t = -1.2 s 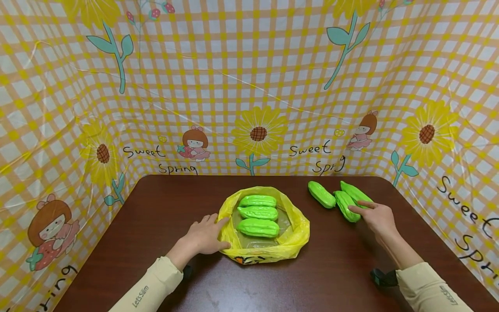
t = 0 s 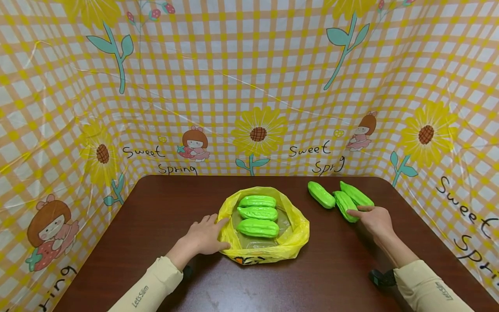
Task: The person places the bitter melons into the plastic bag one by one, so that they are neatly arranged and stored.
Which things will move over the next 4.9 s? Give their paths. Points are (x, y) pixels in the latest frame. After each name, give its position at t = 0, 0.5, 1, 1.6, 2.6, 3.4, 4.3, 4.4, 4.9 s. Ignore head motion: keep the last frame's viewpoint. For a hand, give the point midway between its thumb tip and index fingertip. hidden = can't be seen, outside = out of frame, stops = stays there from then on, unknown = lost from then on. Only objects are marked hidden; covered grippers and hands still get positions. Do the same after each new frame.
green bitter melon: (346, 207) (346, 207) (347, 207) (349, 207) (334, 200) (311, 202) (287, 212) (283, 214) (271, 222)
right hand: (364, 208) (364, 210) (364, 212) (367, 211) (354, 204) (333, 204) (308, 212) (307, 214) (296, 220)

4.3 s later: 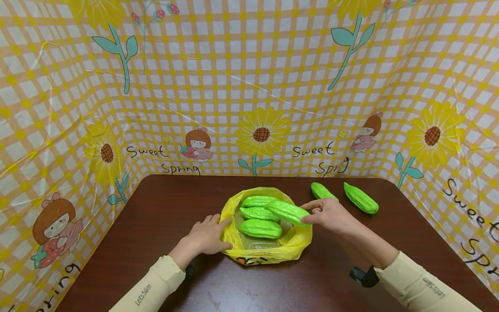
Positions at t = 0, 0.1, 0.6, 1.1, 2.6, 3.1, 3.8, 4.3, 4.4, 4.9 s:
green bitter melon: (289, 213) (286, 215) (274, 223) (265, 230) (261, 241) stops
right hand: (311, 213) (310, 215) (299, 221) (291, 229) (284, 240) (282, 238) (282, 238) (285, 235) (287, 233) (303, 216)

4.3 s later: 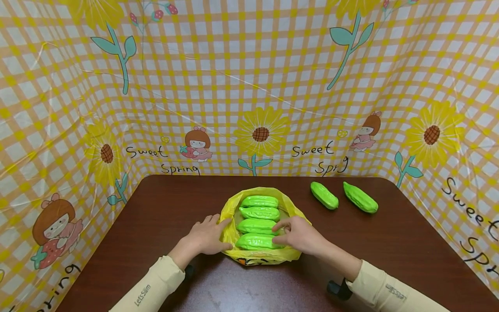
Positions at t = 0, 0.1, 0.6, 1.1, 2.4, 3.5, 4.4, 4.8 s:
right hand: (284, 235) (286, 233) (302, 216) (314, 205) (339, 193) (342, 196) (342, 199) (339, 195)

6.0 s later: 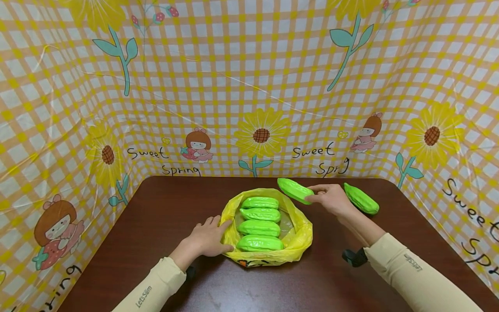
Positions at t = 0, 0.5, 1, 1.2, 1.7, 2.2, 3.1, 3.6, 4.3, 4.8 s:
green bitter melon: (296, 191) (282, 193) (271, 198) (269, 199) (265, 201) stops
right hand: (317, 193) (304, 194) (293, 197) (291, 197) (288, 198) (289, 197) (300, 191) (319, 188) (347, 184) (361, 184)

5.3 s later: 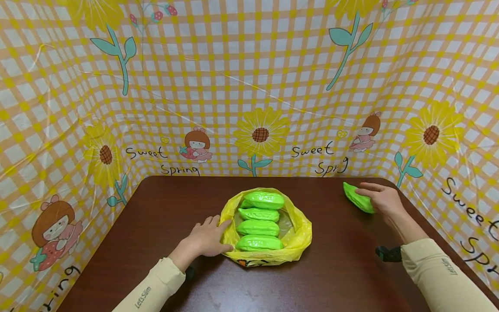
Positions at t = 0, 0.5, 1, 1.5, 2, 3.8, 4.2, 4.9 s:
green bitter melon: (360, 198) (360, 198) (360, 198) (360, 198) (360, 198) (347, 194) (337, 191) (322, 191)
right hand: (367, 186) (374, 189) (379, 193) (379, 195) (378, 198) (365, 193) (356, 189) (342, 188)

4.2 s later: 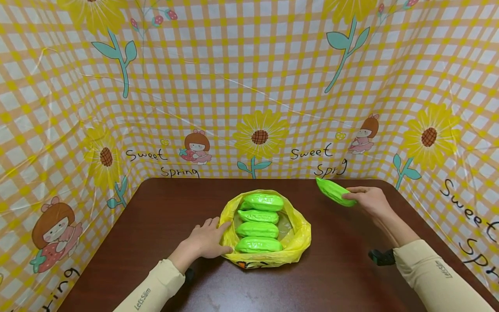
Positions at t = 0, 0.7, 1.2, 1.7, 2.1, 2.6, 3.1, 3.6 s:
green bitter melon: (336, 192) (321, 192) (309, 194) (300, 198) (289, 202) (276, 206) (266, 212) hidden
right hand: (355, 190) (340, 190) (330, 192) (320, 196) (310, 200) (297, 204) (288, 208) unknown

